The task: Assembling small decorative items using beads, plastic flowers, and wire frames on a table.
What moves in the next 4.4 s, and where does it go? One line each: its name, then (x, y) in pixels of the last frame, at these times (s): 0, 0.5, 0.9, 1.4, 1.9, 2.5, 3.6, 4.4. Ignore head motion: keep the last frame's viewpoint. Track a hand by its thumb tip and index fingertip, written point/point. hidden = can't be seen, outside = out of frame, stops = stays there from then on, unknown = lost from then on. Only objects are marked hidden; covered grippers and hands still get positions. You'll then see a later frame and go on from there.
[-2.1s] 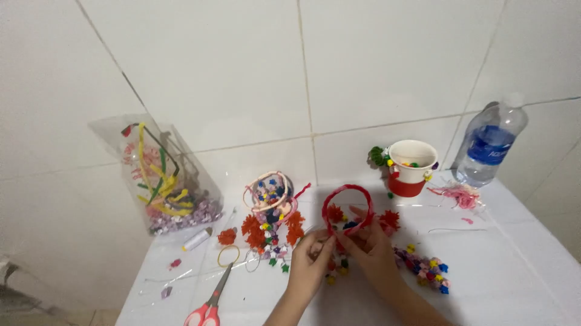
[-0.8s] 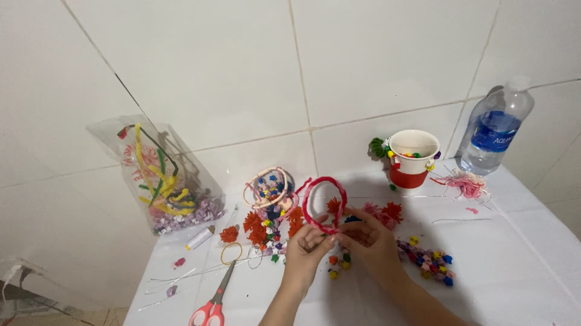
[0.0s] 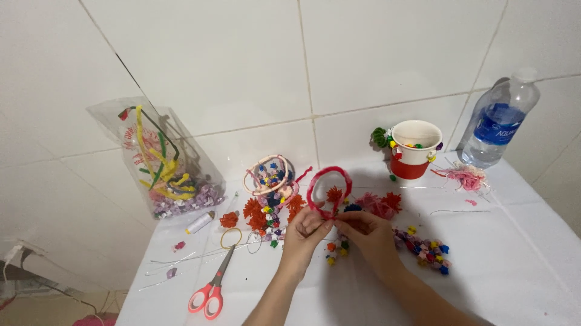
red and pink pipe cleaner ring: (330, 192) (323, 197) (323, 195) (313, 197) stops
right hand: (338, 224)/(336, 218) (336, 225)/(334, 217) (335, 226)/(333, 218) (335, 226)/(333, 214) (327, 237)/(330, 214) (328, 238)/(331, 217) (330, 232)/(329, 219) (325, 235)/(326, 216)

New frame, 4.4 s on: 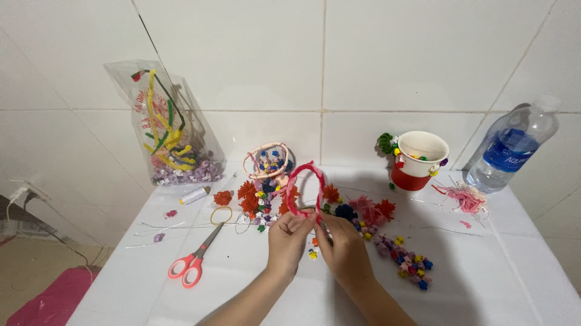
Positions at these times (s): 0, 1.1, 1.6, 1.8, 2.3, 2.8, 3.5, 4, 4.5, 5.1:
red and pink pipe cleaner ring: (305, 191) (302, 188) (304, 184) (306, 184) (310, 185) (307, 184) (305, 184) (309, 185) (304, 184) (289, 198)
left hand: (314, 218)/(314, 212) (314, 216)/(314, 210) (312, 213)/(314, 206) (311, 213)/(313, 207) (314, 216)/(315, 211) (310, 211)/(313, 202) (310, 213)/(314, 207) (311, 216)/(313, 210) (291, 198)/(307, 194) (253, 176)/(269, 201)
right hand: (313, 230)/(317, 211) (318, 228)/(320, 211) (314, 222)/(311, 219) (317, 219)/(312, 220) (323, 217)/(314, 224) (314, 226)/(317, 215) (318, 220)/(309, 230) (321, 222)/(320, 219) (318, 220)/(309, 223) (321, 216)/(312, 228)

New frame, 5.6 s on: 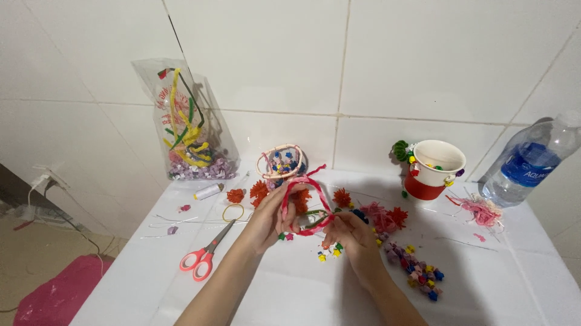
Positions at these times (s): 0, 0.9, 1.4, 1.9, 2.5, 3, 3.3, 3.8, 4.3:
red and pink pipe cleaner ring: (307, 206) (304, 208) (304, 213) (326, 199) (314, 193) (311, 191) (309, 193) (308, 195) (304, 192)
left hand: (285, 187)/(307, 186) (287, 187)/(297, 192) (287, 187)/(294, 193) (307, 198)/(326, 205) (321, 212)/(323, 210) (324, 220)/(322, 214) (324, 220)/(322, 215) (324, 220)/(320, 219) (322, 218)/(316, 215)
right hand: (334, 220)/(325, 229) (323, 243)/(324, 239) (319, 247)/(318, 242) (328, 237)/(322, 223) (325, 234)/(327, 221) (331, 227)/(327, 225) (333, 224)/(326, 232) (329, 225)/(326, 231) (328, 231)/(329, 217)

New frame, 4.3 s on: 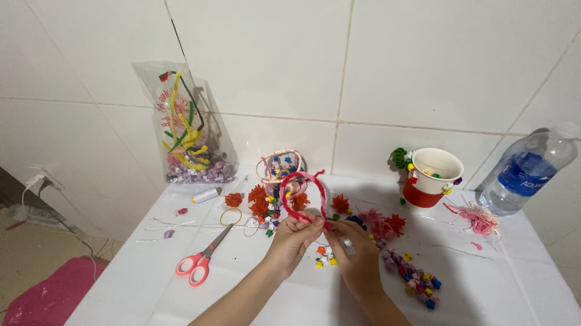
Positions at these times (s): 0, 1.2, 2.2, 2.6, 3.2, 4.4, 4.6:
red and pink pipe cleaner ring: (303, 197) (304, 199) (314, 204) (316, 202) (314, 200) (320, 203) (332, 198)
left hand: (321, 223)/(315, 220) (322, 222)/(320, 222) (330, 230)/(322, 223) (330, 225)/(323, 221) (325, 226)/(322, 221) (329, 231)/(325, 223) (327, 229)/(329, 220)
right hand: (327, 236)/(328, 222) (329, 237)/(329, 224) (329, 234)/(329, 228) (330, 234)/(329, 227) (331, 237)/(333, 225) (335, 239)/(332, 245) (330, 237)/(325, 241)

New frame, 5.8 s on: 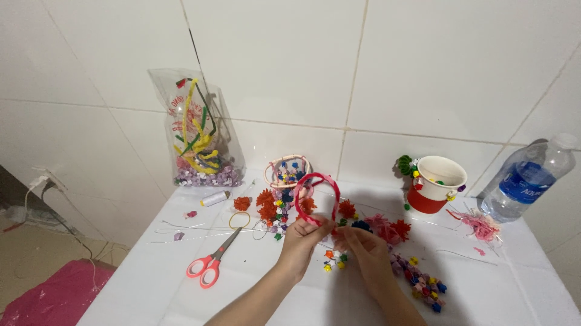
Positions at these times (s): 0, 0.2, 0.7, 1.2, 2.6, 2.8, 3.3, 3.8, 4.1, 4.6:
red and pink pipe cleaner ring: (317, 199) (311, 199) (314, 203) (316, 202) (335, 209) (338, 210) (347, 208) (346, 211) (344, 209) (343, 205)
left hand: (331, 225)/(332, 223) (329, 223)/(329, 222) (332, 226)/(332, 226) (332, 225)/(333, 221) (340, 238)/(332, 234) (341, 241)/(335, 232) (342, 237)/(340, 224) (341, 240)/(333, 232) (347, 236)/(341, 222) (346, 234)/(337, 221)
right hand: (347, 231)/(336, 231) (331, 243)/(334, 228) (334, 244)/(339, 231) (335, 238)/(330, 244) (351, 228)/(343, 229) (350, 227)/(342, 228) (355, 226)/(349, 228) (350, 227)/(348, 235) (350, 226)/(347, 233) (344, 231)/(344, 232)

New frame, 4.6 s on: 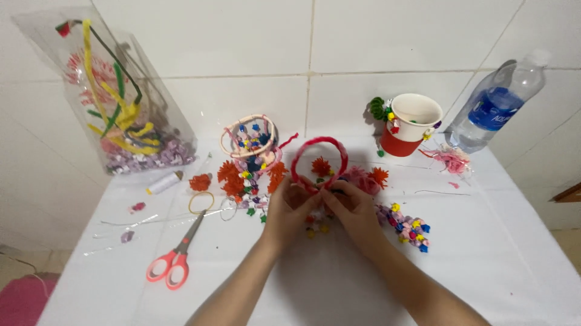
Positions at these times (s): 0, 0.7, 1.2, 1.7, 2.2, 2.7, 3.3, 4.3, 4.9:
red and pink pipe cleaner ring: (319, 164) (403, 113) (414, 107) (415, 107) (301, 161) (288, 154) (289, 156) (315, 162) (304, 154)
left hand: (327, 196)/(314, 183) (322, 194)/(324, 189) (320, 189)/(321, 188) (322, 191)/(323, 192) (312, 190)/(316, 183) (296, 178)/(297, 199) (302, 184)/(307, 192) (307, 189)/(306, 190) (304, 190)/(299, 179)
right hand: (323, 192)/(324, 193) (422, 141)/(414, 130) (440, 104)/(439, 107) (447, 95)/(446, 120) (332, 179)/(329, 184) (304, 191)/(294, 195) (305, 196)/(299, 188) (318, 182)/(319, 191) (325, 178)/(325, 174)

